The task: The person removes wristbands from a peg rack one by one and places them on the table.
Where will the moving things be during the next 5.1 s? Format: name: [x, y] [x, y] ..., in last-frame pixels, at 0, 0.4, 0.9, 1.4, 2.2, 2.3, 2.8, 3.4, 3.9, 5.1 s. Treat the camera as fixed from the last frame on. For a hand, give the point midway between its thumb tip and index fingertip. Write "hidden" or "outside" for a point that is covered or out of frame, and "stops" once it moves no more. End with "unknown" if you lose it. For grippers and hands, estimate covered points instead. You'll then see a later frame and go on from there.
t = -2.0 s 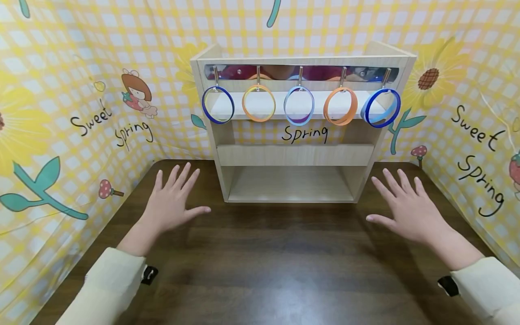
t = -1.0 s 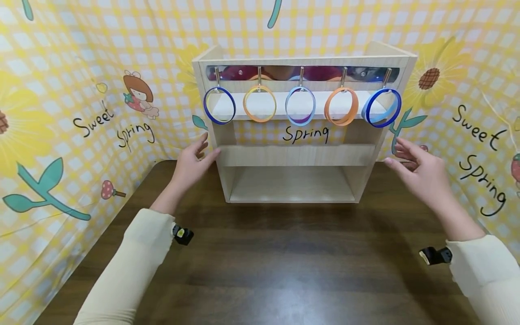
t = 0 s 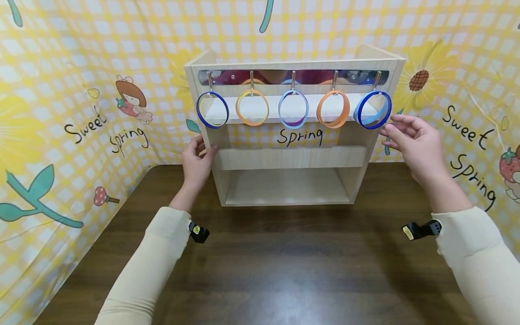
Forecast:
dark blue wristband: [374, 110] [374, 110] [375, 110] [376, 108] [374, 109] [367, 115] [322, 152] [281, 188] [261, 205] [243, 223]
right hand: [376, 123] [374, 119] [375, 119] [376, 115] [374, 116] [368, 121] [326, 153] [285, 187] [264, 205] [246, 219]

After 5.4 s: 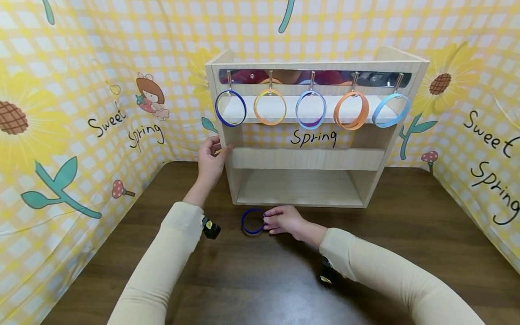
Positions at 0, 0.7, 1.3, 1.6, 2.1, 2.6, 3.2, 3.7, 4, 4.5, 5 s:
right hand: [256, 217] [255, 218] [253, 218] [254, 218] [258, 214] [272, 202] [302, 180] [333, 164] [354, 150] [378, 133] [385, 121]

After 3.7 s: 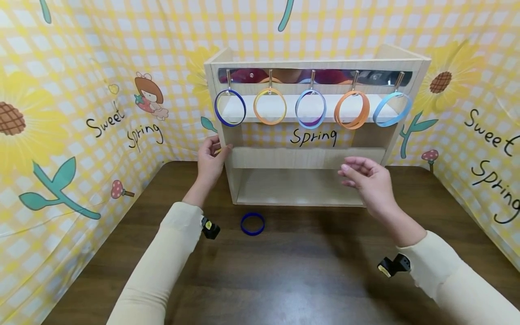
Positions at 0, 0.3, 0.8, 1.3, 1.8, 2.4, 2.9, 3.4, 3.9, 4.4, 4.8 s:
light blue wristband: [392, 109] [392, 109] [392, 109] [392, 109] [392, 110] [396, 109] [405, 101] [394, 110] [355, 142] [319, 170] [299, 188]
right hand: [333, 163] [354, 150] [379, 132] [385, 120] [385, 118] [392, 113] [404, 107] [394, 113] [356, 141] [321, 167] [299, 184]

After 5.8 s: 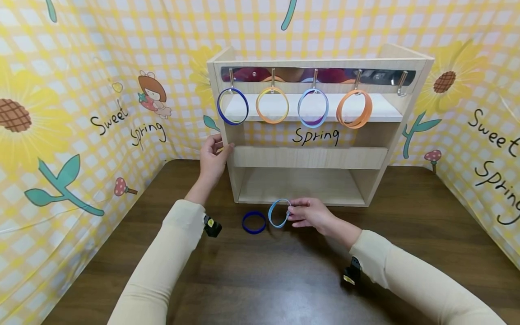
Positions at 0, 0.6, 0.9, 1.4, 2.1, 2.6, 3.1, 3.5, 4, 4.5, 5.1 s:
right hand: [280, 206] [277, 210] [276, 212] [278, 213] [279, 216] [279, 216] [285, 206] [296, 192] [315, 167] [341, 142] [355, 122]

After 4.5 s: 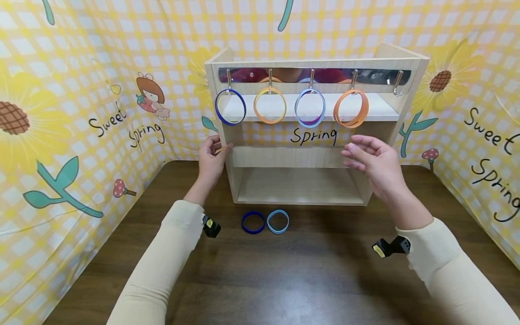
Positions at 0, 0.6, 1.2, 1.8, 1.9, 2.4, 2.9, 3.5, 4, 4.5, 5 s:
orange wristband: [352, 108] [352, 108] [351, 108] [352, 108] [353, 107] [356, 103] [346, 109] [333, 141] [324, 169] [314, 192] [309, 206]
right hand: [338, 141] [352, 122] [350, 118] [350, 115] [351, 115] [355, 108] [351, 113] [336, 140] [327, 167] [317, 190] [311, 203]

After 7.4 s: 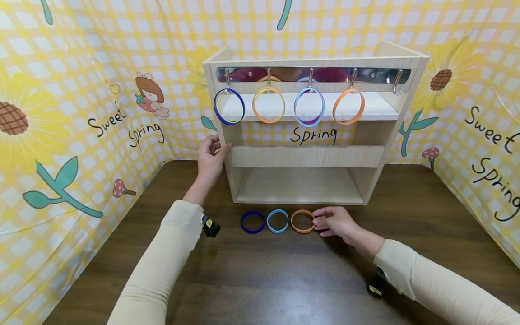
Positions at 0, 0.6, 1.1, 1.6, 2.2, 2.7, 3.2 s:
right hand: [303, 217] [304, 217] [310, 200] [323, 175] [345, 138] [350, 120] [344, 116]

